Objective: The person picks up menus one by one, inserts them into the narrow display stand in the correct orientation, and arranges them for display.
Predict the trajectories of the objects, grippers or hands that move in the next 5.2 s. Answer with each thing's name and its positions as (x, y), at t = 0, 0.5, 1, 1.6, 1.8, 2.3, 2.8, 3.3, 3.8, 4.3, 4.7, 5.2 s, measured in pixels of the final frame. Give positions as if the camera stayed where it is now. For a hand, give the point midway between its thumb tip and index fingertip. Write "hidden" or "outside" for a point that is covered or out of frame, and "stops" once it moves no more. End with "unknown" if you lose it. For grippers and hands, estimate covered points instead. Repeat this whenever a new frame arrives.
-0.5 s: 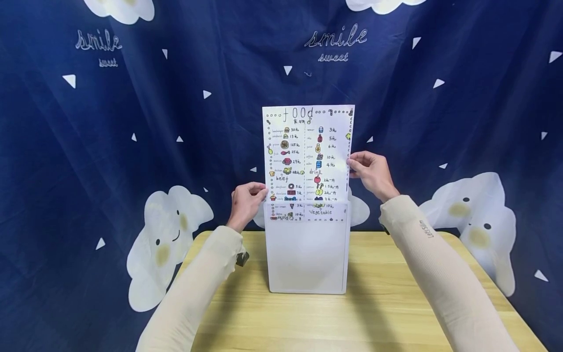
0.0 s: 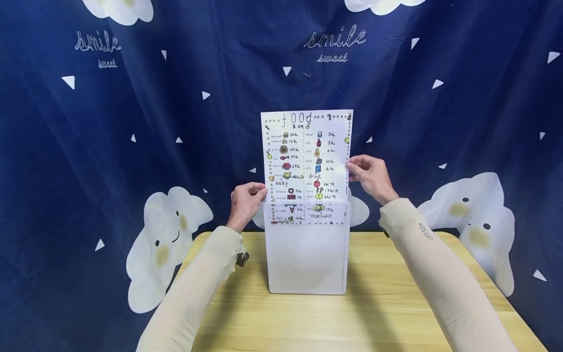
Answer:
hand-drawn food menu sheet: (306, 169) (306, 173) (307, 172) (307, 173) (307, 173) (307, 176) (307, 180) (307, 183) (306, 187) (306, 188) stops
right hand: (346, 165) (346, 153) (349, 129) (350, 121) (350, 122) (350, 126) (350, 131) (349, 134) (348, 138) (348, 140) stops

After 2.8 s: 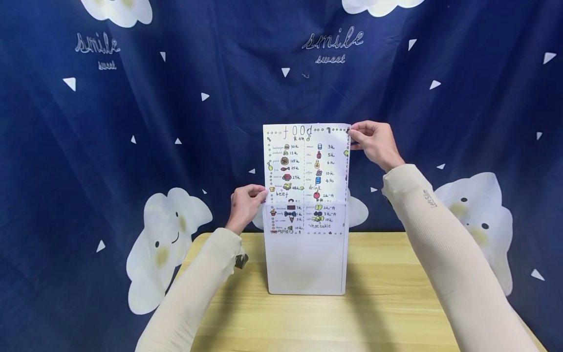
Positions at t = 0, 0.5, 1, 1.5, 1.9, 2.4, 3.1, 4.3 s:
hand-drawn food menu sheet: (306, 181) (306, 184) (305, 187) (305, 189) (305, 190) (305, 192) (306, 195) (306, 201)
right hand: (348, 132) (347, 136) (346, 139) (347, 141) (347, 142) (347, 145) (347, 149) (347, 155)

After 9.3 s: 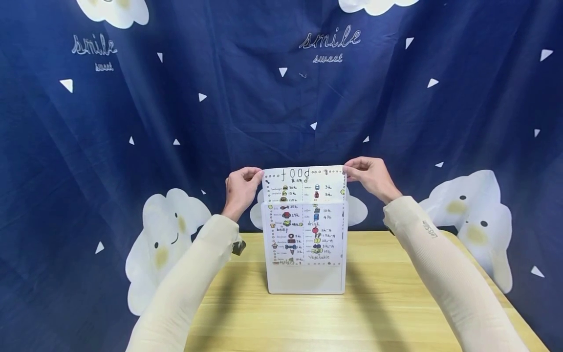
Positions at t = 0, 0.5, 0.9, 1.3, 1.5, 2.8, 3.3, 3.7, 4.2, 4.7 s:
hand-drawn food menu sheet: (304, 217) (304, 219) (304, 221) (304, 223) (304, 224) (304, 230) (304, 232) (304, 233) (305, 235) (305, 238)
left hand: (261, 171) (260, 173) (260, 174) (260, 177) (261, 178) (262, 185) (262, 187) (262, 189) (261, 192) (262, 195)
right hand: (343, 169) (342, 170) (342, 172) (342, 174) (342, 175) (342, 183) (341, 184) (341, 187) (341, 190) (341, 194)

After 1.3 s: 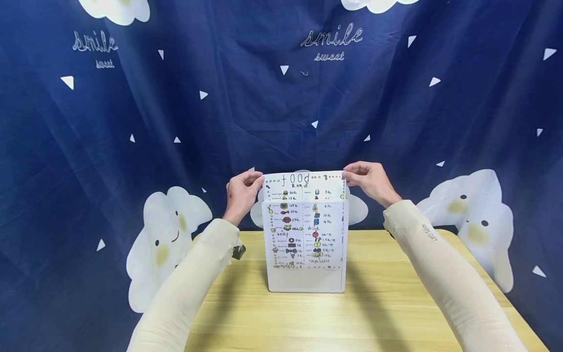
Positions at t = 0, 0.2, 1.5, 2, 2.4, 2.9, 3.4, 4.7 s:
hand-drawn food menu sheet: (304, 222) (304, 223) (305, 229) (304, 230) (305, 231) (305, 234) (305, 237) (305, 242)
left hand: (261, 175) (261, 176) (263, 184) (262, 185) (263, 187) (262, 190) (263, 193) (264, 198)
right hand: (343, 173) (343, 174) (343, 182) (342, 183) (342, 186) (342, 189) (342, 193) (343, 198)

